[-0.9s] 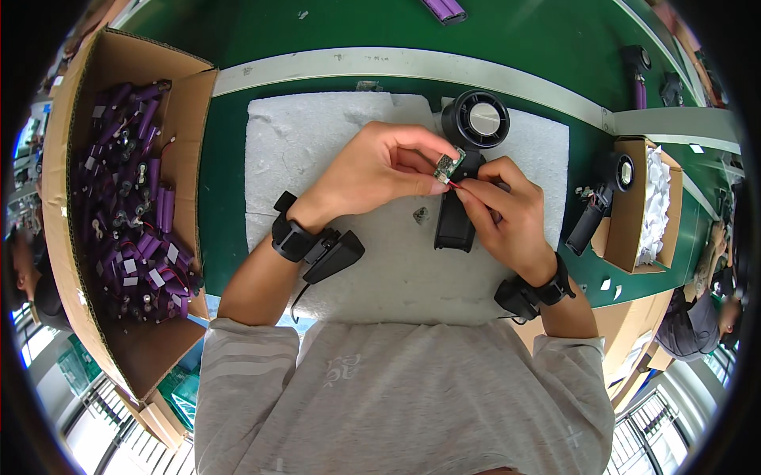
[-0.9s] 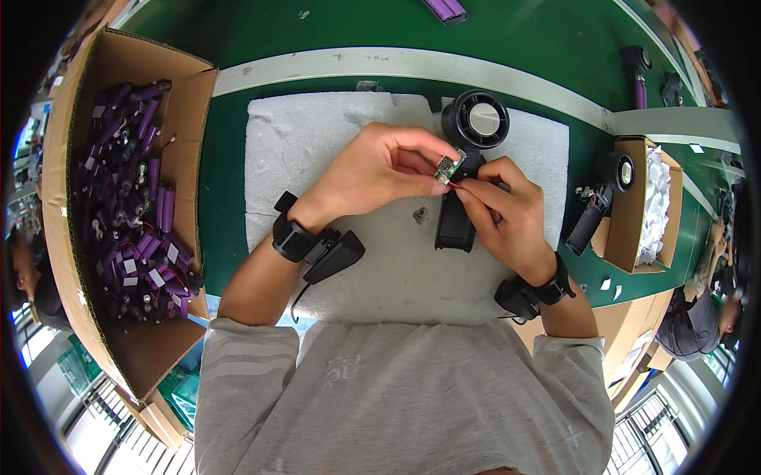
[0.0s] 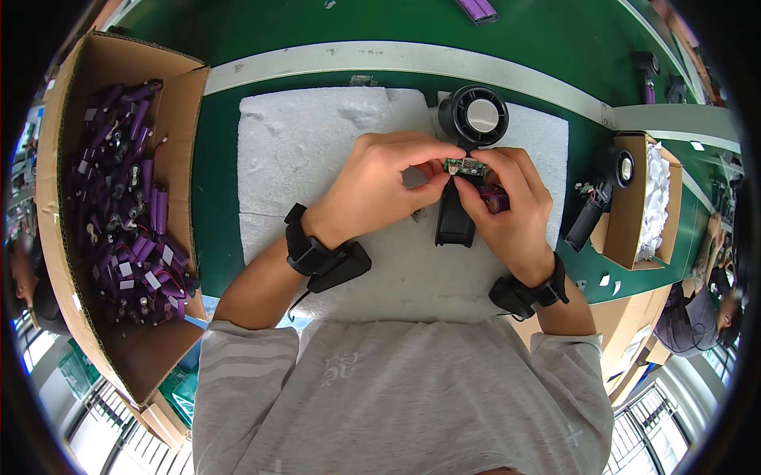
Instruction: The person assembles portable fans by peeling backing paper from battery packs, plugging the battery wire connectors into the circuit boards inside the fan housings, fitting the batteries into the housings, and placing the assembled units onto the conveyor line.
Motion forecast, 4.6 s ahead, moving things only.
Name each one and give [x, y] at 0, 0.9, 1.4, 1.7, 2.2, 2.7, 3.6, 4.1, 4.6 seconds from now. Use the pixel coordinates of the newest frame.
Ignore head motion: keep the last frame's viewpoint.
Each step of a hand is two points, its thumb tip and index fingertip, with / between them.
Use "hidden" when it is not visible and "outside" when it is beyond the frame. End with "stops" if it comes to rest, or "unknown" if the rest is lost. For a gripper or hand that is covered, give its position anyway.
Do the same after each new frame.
black handheld fan housing: [466, 158] [466, 158] [467, 160] [466, 159] [467, 159] [468, 159] [467, 162] [449, 142] [449, 142]
small green circuit board: [466, 167] [467, 167] [466, 173] [464, 174] [465, 172] [466, 172] [469, 178] [448, 157] [447, 158]
purple battery pack with red wire: [496, 198] [501, 200] [502, 203] [500, 203] [501, 202] [501, 202] [504, 201] [495, 182] [495, 182]
left hand: [436, 178]/[462, 156] [444, 182]/[465, 157] [450, 194]/[469, 158] [449, 190]/[453, 163] [449, 191]/[451, 160] [451, 191]/[452, 160] [452, 182]/[474, 172] [423, 164]/[457, 148] [423, 171]/[456, 150]
right hand: [464, 181]/[476, 152] [468, 178]/[478, 153] [475, 183]/[482, 167] [474, 181]/[479, 167] [475, 180]/[479, 164] [474, 181]/[481, 168] [474, 184]/[486, 164] [476, 200]/[487, 169] [505, 203]/[508, 187]

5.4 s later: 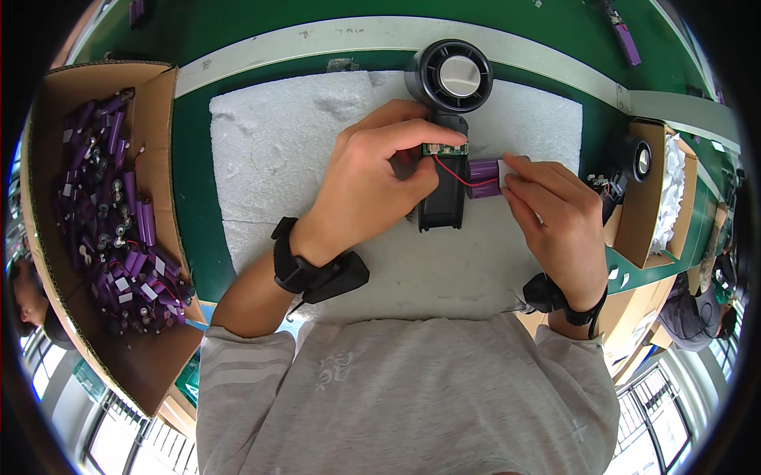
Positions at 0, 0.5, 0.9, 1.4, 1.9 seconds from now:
white backing paper: [505, 175] [506, 174] [509, 171] [566, 147] hidden
right hand: [514, 192]/[512, 177] [516, 190]/[516, 182] [515, 191]/[518, 185] [577, 149]/[575, 146] [494, 179]/[489, 150]

